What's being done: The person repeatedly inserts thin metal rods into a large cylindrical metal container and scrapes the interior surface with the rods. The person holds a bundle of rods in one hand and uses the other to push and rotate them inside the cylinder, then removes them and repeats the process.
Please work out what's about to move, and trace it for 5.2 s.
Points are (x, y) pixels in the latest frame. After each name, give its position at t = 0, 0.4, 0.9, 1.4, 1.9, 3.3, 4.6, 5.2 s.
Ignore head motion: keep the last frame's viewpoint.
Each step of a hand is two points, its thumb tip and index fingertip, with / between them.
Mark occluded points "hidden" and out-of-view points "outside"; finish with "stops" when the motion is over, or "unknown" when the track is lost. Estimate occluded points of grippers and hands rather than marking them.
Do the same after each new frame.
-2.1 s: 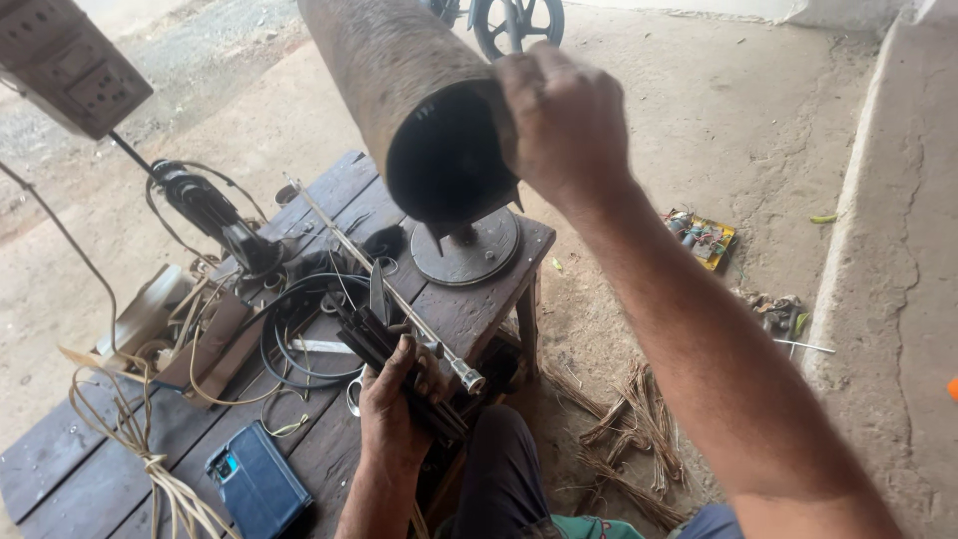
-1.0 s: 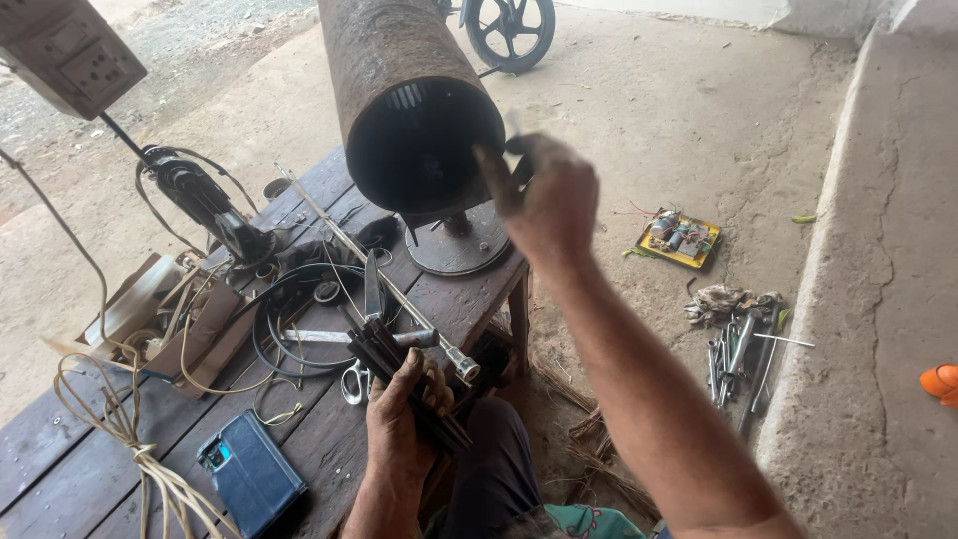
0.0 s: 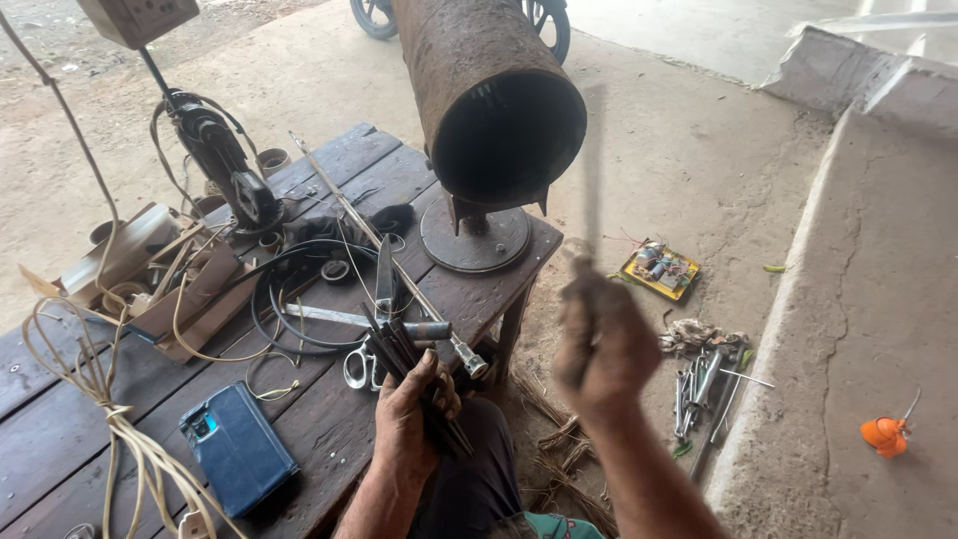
bundle of dark metal rods: (415, 379) (415, 386) (415, 387) (419, 389) (424, 395) (431, 410) (385, 317) (439, 366)
thin metal rod file with dark handle: (591, 225) (515, 177) (508, 154) (516, 162) (521, 173) (541, 154) (562, 155) (590, 123)
left hand: (427, 353)/(430, 352) (428, 360)/(433, 357) (428, 362)/(432, 364) (431, 365)/(436, 368) (435, 368)/(439, 366) (439, 381)/(445, 381) (411, 307)/(411, 294) (449, 341)/(448, 338)
right hand: (583, 291)/(578, 262) (529, 205)/(530, 195) (522, 182)/(524, 172) (520, 182)/(519, 179) (521, 192)/(532, 180) (557, 176)/(556, 160) (599, 195)/(584, 177) (563, 101)/(588, 87)

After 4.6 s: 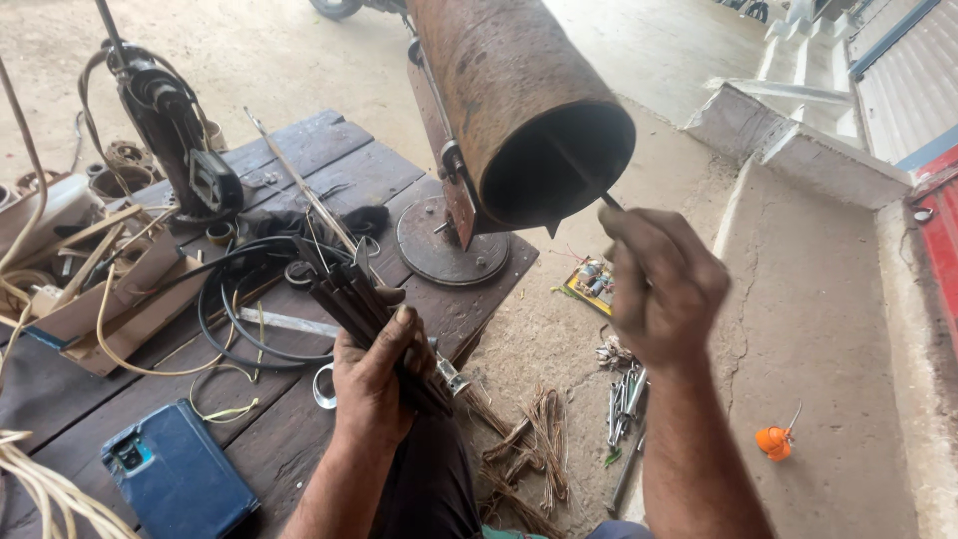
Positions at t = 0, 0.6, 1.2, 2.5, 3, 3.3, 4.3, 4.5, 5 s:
bundle of dark metal rods: (374, 332) (421, 384) (422, 397) (420, 411) (424, 414) (422, 414) (431, 425) stops
thin metal rod file with dark handle: (596, 186) (609, 155) (592, 184) (555, 225) (558, 214) (547, 208) (564, 219) (568, 222) (552, 208)
left hand: (407, 324)/(402, 308) (435, 359)/(430, 355) (440, 375)/(436, 371) (439, 382)/(435, 381) (440, 386)/(437, 382) (440, 386)/(437, 384) (443, 392)/(441, 389) stops
right hand: (631, 230)/(614, 210) (588, 130)/(610, 120) (579, 163)/(577, 193) (562, 236)/(570, 242) (564, 229)/(570, 233) (554, 221)/(561, 225) (561, 227)/(573, 235) (569, 238)/(577, 245) (555, 227)/(567, 234)

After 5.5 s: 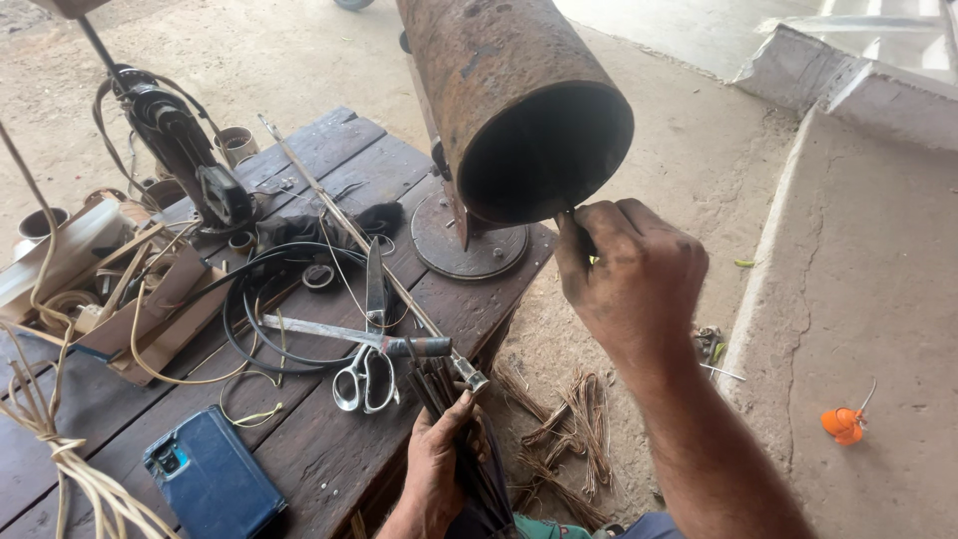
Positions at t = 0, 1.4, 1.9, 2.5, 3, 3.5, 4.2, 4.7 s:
bundle of dark metal rods: (457, 427) (461, 436) (463, 437) (406, 374) (390, 266) (454, 143) (491, 112) (483, 115)
thin metal rod file with dark handle: (569, 210) (573, 195) (539, 151) (541, 144) (636, 198) (630, 226) (571, 184) (524, 132)
left hand: (469, 394)/(468, 390) (475, 401)/(475, 397) (476, 401)/(476, 399) (434, 357)/(433, 344) (445, 258)/(419, 231) (484, 184)/(457, 100) (484, 168)/(497, 79) (491, 173)/(487, 84)
right hand: (565, 210)/(578, 219) (574, 208)/(585, 208) (546, 173)/(556, 179) (560, 186)/(574, 192) (672, 232)/(679, 240) (658, 251)/(667, 256) (577, 195)/(586, 198) (531, 165)/(532, 160)

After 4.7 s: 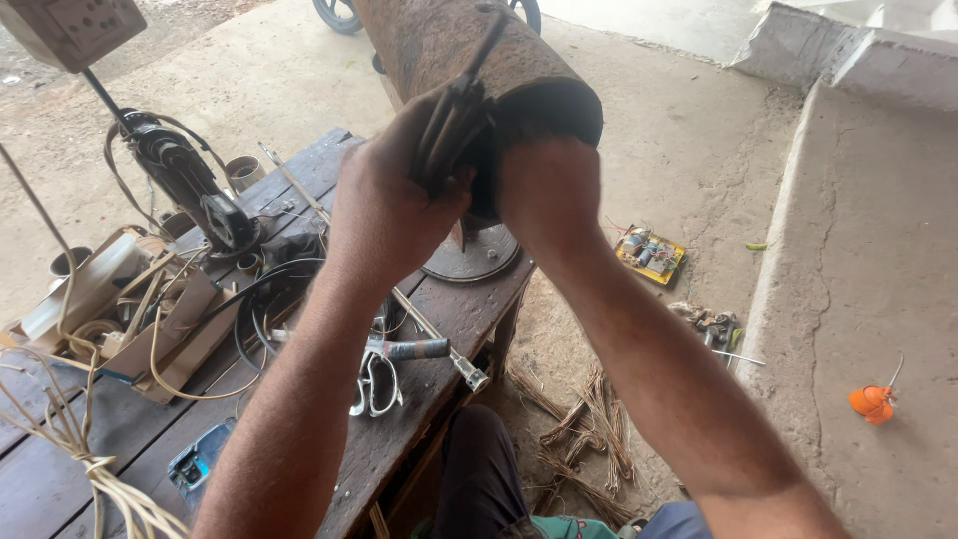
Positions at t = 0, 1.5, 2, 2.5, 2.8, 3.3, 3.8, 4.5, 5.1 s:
bundle of dark metal rods: (452, 123) (424, 158) (426, 153) (424, 151) (425, 151) (445, 123) (417, 139) (420, 153) (426, 150)
thin metal rod file with dark handle: (501, 135) hidden (556, 204) (536, 167) (512, 140) (511, 155) (559, 208) (555, 199) (559, 209)
left hand: (466, 177)/(451, 93) (465, 189)/(438, 121) (456, 184)/(434, 124) (453, 185)/(435, 126) (454, 183)/(438, 120) (455, 171)/(454, 98) (443, 174)/(429, 101) (450, 171)/(426, 92) (453, 170)/(435, 99)
right hand: (511, 166)/(511, 161) (490, 161)/(494, 163) (556, 213)/(569, 221) (549, 183)/(559, 190) (530, 171)/(533, 171) (533, 182)/(539, 189) (563, 216)/(574, 222) (565, 207)/(568, 210) (571, 216)/(575, 224)

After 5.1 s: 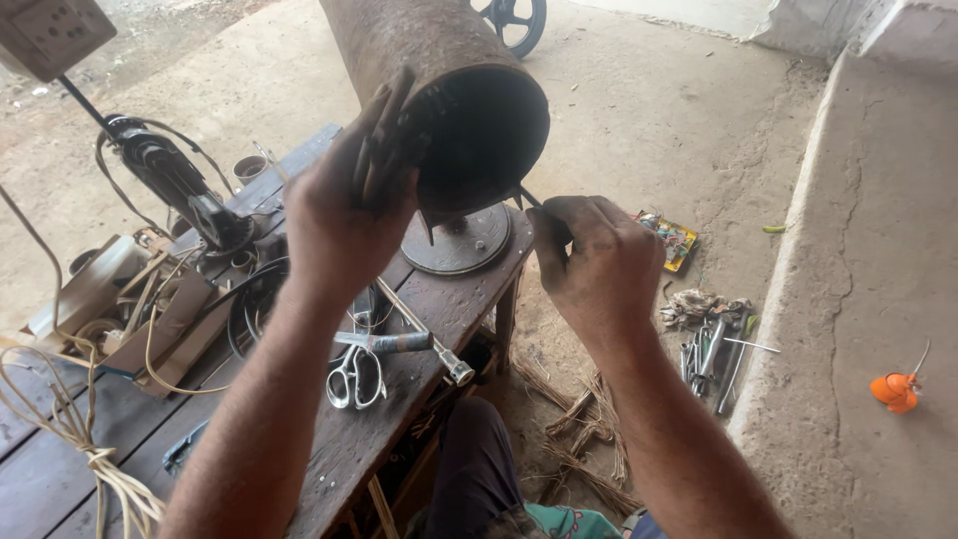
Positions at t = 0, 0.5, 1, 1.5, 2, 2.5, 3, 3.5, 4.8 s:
large rusty metal cylinder: (437, 79) (441, 73) (447, 71) (457, 76) (459, 75) (458, 72) (450, 69) (447, 69) (441, 77)
bundle of dark metal rods: (383, 142) (387, 130) (410, 107) (428, 79) (434, 87) (439, 78) (429, 84) (456, 57) (457, 9)
thin metal rod file with dark handle: (530, 198) (542, 200) (543, 219) (550, 224) (557, 201) (530, 167) (551, 202) (572, 238) (523, 183)
left hand: (415, 161)/(386, 90) (427, 153)/(395, 70) (431, 142)/(407, 59) (426, 140)/(424, 76) (433, 142)/(428, 91) (441, 139)/(437, 79) (445, 145)/(433, 87) (430, 124)/(433, 72) (498, 73)/outside
right hand: (542, 205)/(546, 212) (557, 212)/(565, 218) (560, 235)/(568, 240) (576, 253)/(583, 256) (574, 215)/(582, 221) (525, 164)/(537, 166) (496, 126)/(495, 126) (600, 273)/(609, 272) (526, 186)/(538, 191)

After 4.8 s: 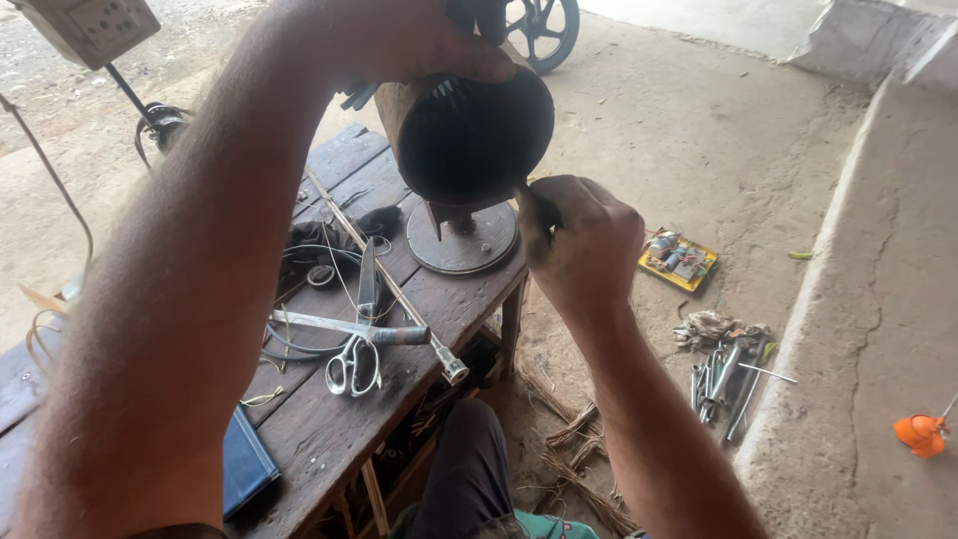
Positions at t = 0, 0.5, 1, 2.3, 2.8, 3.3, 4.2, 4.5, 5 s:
large rusty metal cylinder: (457, 82) (462, 83) (467, 84) (467, 65) (454, 50) (441, 35) (366, 84) (412, 89) (412, 89)
bundle of dark metal rods: (467, 18) (474, 19) (480, 21) outside (307, 31) (163, 59) (329, 227) (523, 264) (498, 368)
thin metal rod file with dark handle: (524, 187) (508, 178) (462, 126) (578, 356) (597, 365) (606, 389) (618, 422) (632, 413) (565, 411)
right hand: (526, 190)/(537, 196) (513, 180)/(521, 181) (487, 157)/(489, 164) (607, 398)/(619, 390) (637, 398)/(652, 391) unknown

